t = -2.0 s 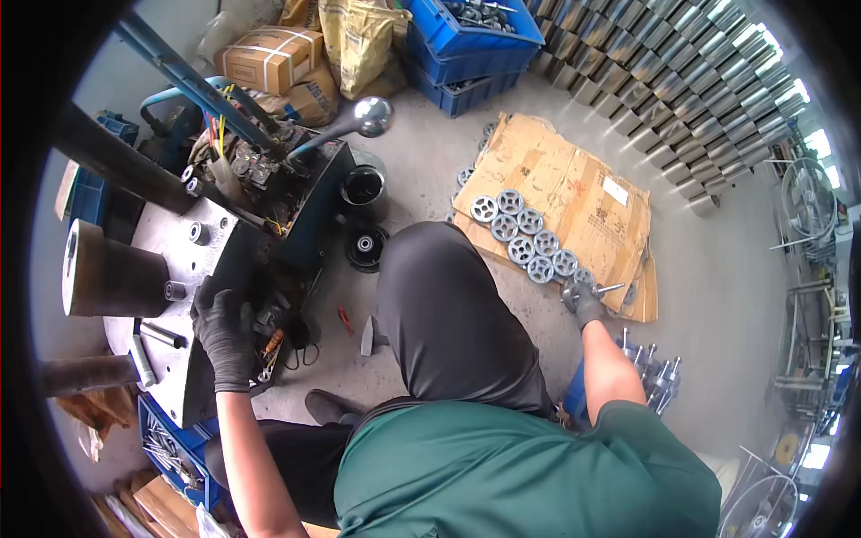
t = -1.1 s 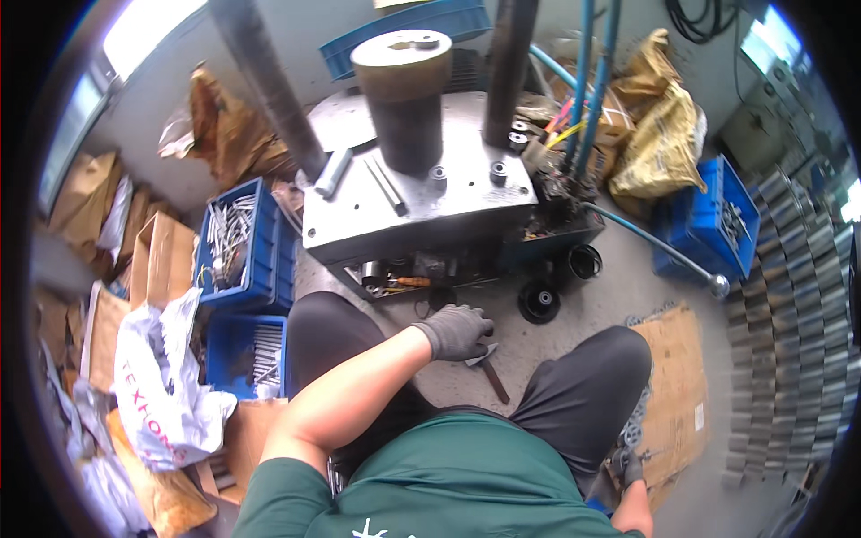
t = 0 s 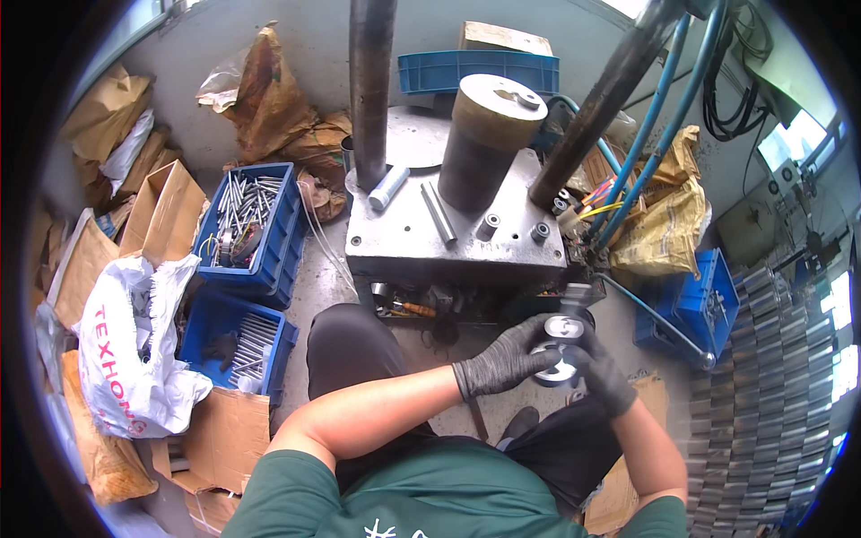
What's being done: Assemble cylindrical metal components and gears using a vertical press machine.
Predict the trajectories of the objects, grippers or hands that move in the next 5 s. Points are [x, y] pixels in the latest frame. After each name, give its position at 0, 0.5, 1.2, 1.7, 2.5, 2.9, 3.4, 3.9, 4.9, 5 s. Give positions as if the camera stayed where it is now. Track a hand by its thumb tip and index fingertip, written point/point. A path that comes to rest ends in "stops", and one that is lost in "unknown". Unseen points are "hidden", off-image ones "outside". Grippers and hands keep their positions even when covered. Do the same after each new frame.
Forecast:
steel shaft with gear: [554, 362] [496, 345] [470, 302] [476, 300] [465, 86] [491, 86] [502, 87] [510, 90] [516, 84] [516, 85]
steel sleeve tube: [439, 214] [439, 214] [437, 213] [462, 203] outside outside [504, 3] [516, 2] [524, 3] [523, 2]
blue press lever with chrome knob: [657, 316] [657, 316] [657, 316] [657, 316] [657, 316] [657, 316] [657, 316] [643, 310] [628, 323] [628, 321]
left hand: [560, 358]/[567, 323] [497, 296]/[500, 312] [470, 271]/[474, 277] [484, 289]/[480, 285] [479, 55]/[472, 41] [507, 53]/[504, 51] [515, 66]/[498, 53] [525, 56]/[507, 38] [523, 67]/[510, 39] [528, 67]/[508, 28]
right hand: [566, 353]/[566, 317] [529, 366]/[526, 351] [533, 374]/[525, 361] [541, 375]/[535, 370] [527, 367]/[519, 348] [528, 373]/[521, 356] [579, 368]/[574, 350] [660, 358]/[656, 338] [646, 379]/[644, 375] [650, 379]/[646, 374]

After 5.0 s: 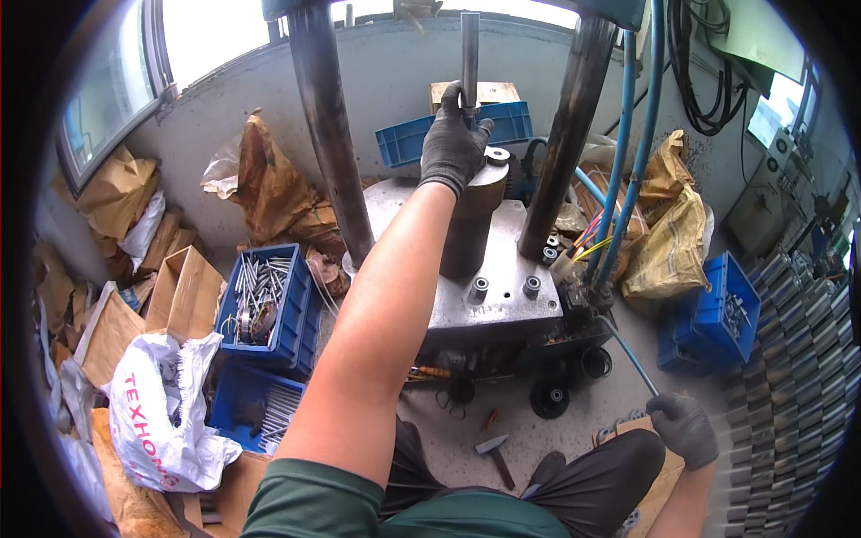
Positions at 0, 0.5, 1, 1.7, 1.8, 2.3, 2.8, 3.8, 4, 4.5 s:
steel sleeve tube: [470, 56] [472, 55] [473, 55] [469, 60] [470, 60] [469, 69] [466, 72] [464, 79] stops
blue press lever with chrome knob: [632, 358] [637, 364] [635, 364] [658, 316] [657, 298] [639, 370] [641, 357] stops
left hand: [485, 126]/[458, 90] [486, 130]/[460, 72] [482, 128]/[459, 72] [470, 122]/[465, 109] [474, 120]/[467, 108] [465, 106]/[472, 101] [459, 105]/[470, 107] [453, 120]/[470, 117] stops
right hand: [658, 413]/[654, 409] [656, 428]/[649, 417] [655, 425]/[654, 420] [714, 265]/[716, 262] [715, 225]/[718, 222] [648, 434]/[646, 422] [660, 414]/[661, 404] [662, 418]/[660, 402] stops

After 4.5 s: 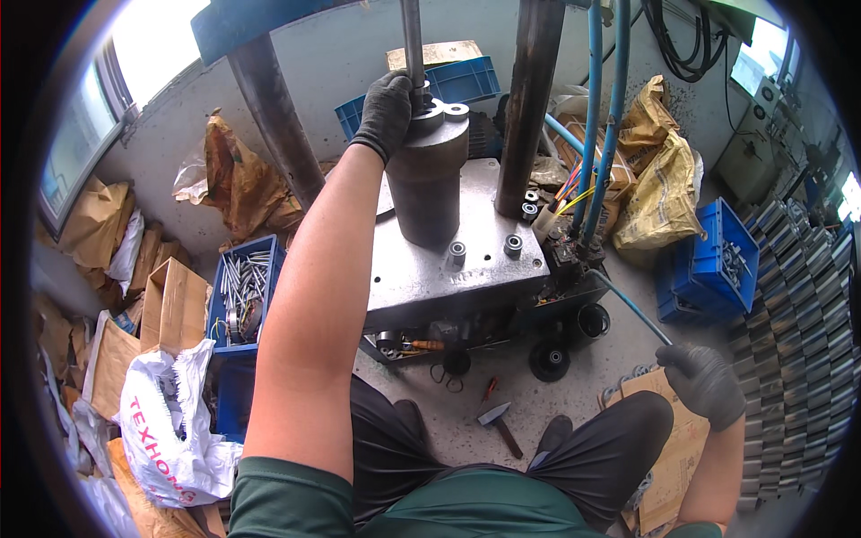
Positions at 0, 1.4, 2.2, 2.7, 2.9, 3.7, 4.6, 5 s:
blue press lever with chrome knob: [638, 312] [639, 306] [654, 230] [656, 229] [654, 229] [651, 302] stops
small ball bearing: [457, 249] [457, 249] [457, 249] [457, 249] [457, 249] [468, 252] [512, 344] [502, 346]
left hand: [406, 83]/[425, 79] [408, 79]/[428, 78] [390, 80]/[404, 72] [390, 87]/[391, 79] [454, 219]/[453, 204] [472, 257]/[461, 247] [419, 274]/[414, 248] [405, 137]/[386, 116]
right hand: [667, 373]/[662, 356] [674, 362]/[664, 350] [686, 140]/[692, 142] [690, 143]/[694, 144] [682, 136]/[693, 148] [645, 358]/[651, 347] [513, 351]/[515, 340] [505, 355]/[505, 345]

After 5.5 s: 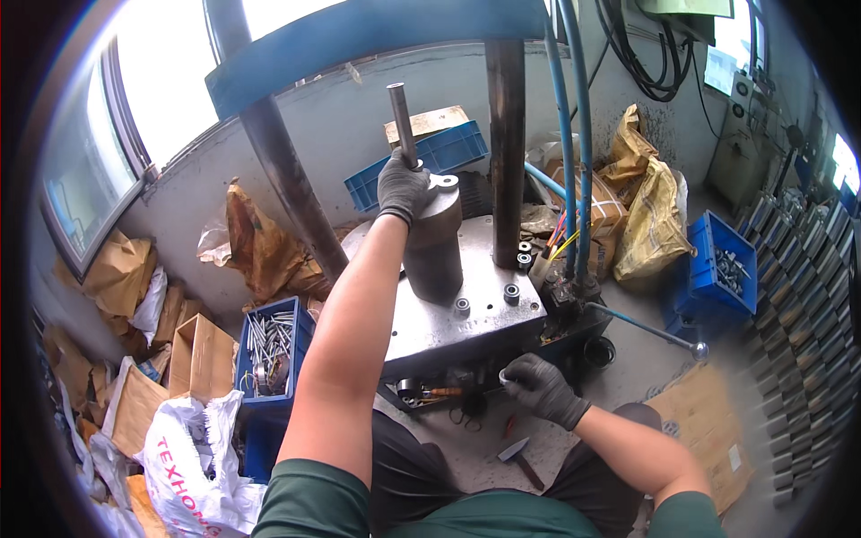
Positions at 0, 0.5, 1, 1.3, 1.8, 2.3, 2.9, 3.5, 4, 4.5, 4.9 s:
steel shaft with gear: [421, 180] [427, 180] [423, 177] [400, 168] [422, 158] [424, 149] [416, 154] [436, 144] stops
steel sleeve tube: [402, 121] [407, 124] [392, 119] [318, 178] [346, 127] [362, 101] [356, 104] [407, 73] [411, 69] stops
blue press lever with chrome knob: [644, 325] [644, 325] [644, 325] [644, 325] [644, 325] [639, 320] [630, 257] [636, 258] [637, 303] [637, 315] [628, 320]
small ball bearing: [506, 377] hidden hidden hidden [451, 182] [442, 185] stops
left hand: [428, 169]/[415, 159] [426, 170]/[416, 162] [425, 165]/[407, 154] [390, 152]/[357, 146] [416, 144]/[407, 148] [417, 135]/[414, 134] [413, 137]/[409, 134] [444, 129]/[435, 125] [433, 121]/[427, 116] stops
right hand: [506, 387]/[505, 374] [459, 182]/[456, 171] [438, 187]/[438, 177] [434, 188]/[444, 169] [452, 195]/[453, 176] [676, 355]/[678, 348] [629, 163]/[644, 141] [641, 177]/[646, 177] [680, 274]/[679, 265] [684, 311]/[671, 288] [671, 343]/[657, 324]

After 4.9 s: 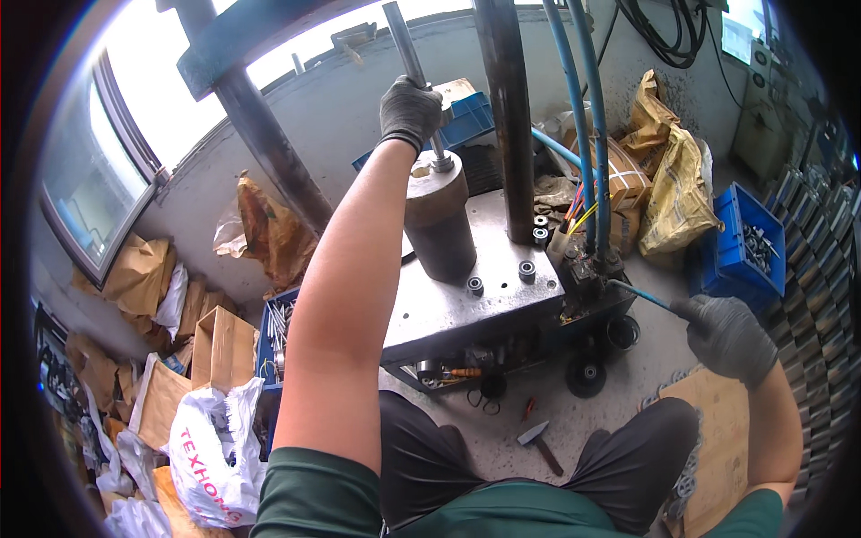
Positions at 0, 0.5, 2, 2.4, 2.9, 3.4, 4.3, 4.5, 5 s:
steel sleeve tube: [404, 43] [407, 42] [413, 56] [417, 50] [412, 50] [411, 51] [412, 60] [414, 59] [393, 70]
blue press lever with chrome knob: [651, 300] [650, 329] [651, 262] [653, 328] [652, 320] [652, 317] [654, 276] [654, 245] [656, 243]
metal spacer ring: [443, 167] [443, 167] [443, 167] [443, 167] [443, 167] [443, 167] [443, 167] [443, 167] [470, 276]
small ball bearing: [441, 163] [443, 161] [441, 161] [447, 160] [444, 159] [444, 160] [442, 162] [443, 161] [472, 243]
left hand: [434, 96]/[424, 92] [435, 92]/[426, 90] [436, 92]/[426, 91] [440, 94]/[428, 92] [440, 94]/[425, 92] [439, 95]/[425, 92] [437, 97]/[426, 95] [438, 96]/[426, 93] [427, 108]/[426, 110]
right hand: [696, 329]/[681, 306] [675, 406]/[678, 399] [687, 185]/[682, 162] [679, 400]/[680, 394] [681, 388]/[678, 376] [684, 376]/[683, 369] [706, 220]/[702, 212] [678, 144]/[676, 136] [678, 149]/[679, 146]

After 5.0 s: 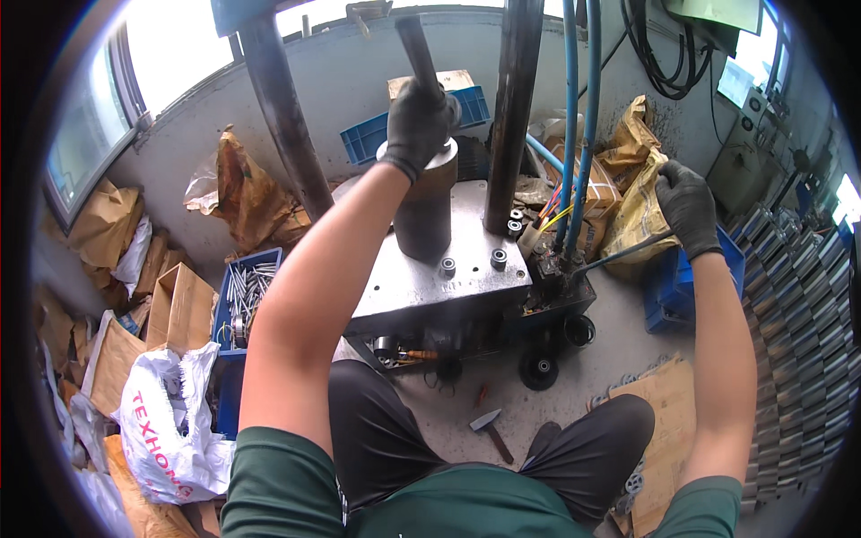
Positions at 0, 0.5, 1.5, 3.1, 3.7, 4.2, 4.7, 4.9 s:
steel shaft with gear: [445, 114] [451, 301] [480, 383] hidden hidden hidden hidden hidden
steel sleeve tube: [417, 54] [377, 257] [456, 329] [432, 278] stops
blue press lever with chrome knob: [627, 252] [617, 306] [647, 309] [647, 309] [647, 309] [647, 309] [647, 309] hidden
metal spacer ring: [455, 252] [466, 358] hidden hidden hidden hidden hidden [461, 509]
small ball bearing: [461, 226] [481, 324] [498, 421] hidden hidden hidden hidden hidden
left hand: [444, 96]/[442, 97] [442, 280]/[442, 265] [479, 345]/[490, 344] [490, 408]/[504, 403] [454, 431]/[461, 422] [443, 442]/[451, 431] [452, 508]/[468, 511] [450, 492]/[462, 496]
right hand: [660, 175]/[662, 172] [659, 304]/[659, 297] [507, 364]/[487, 377] outside outside outside [710, 511]/[711, 506] [713, 422]/[713, 418]

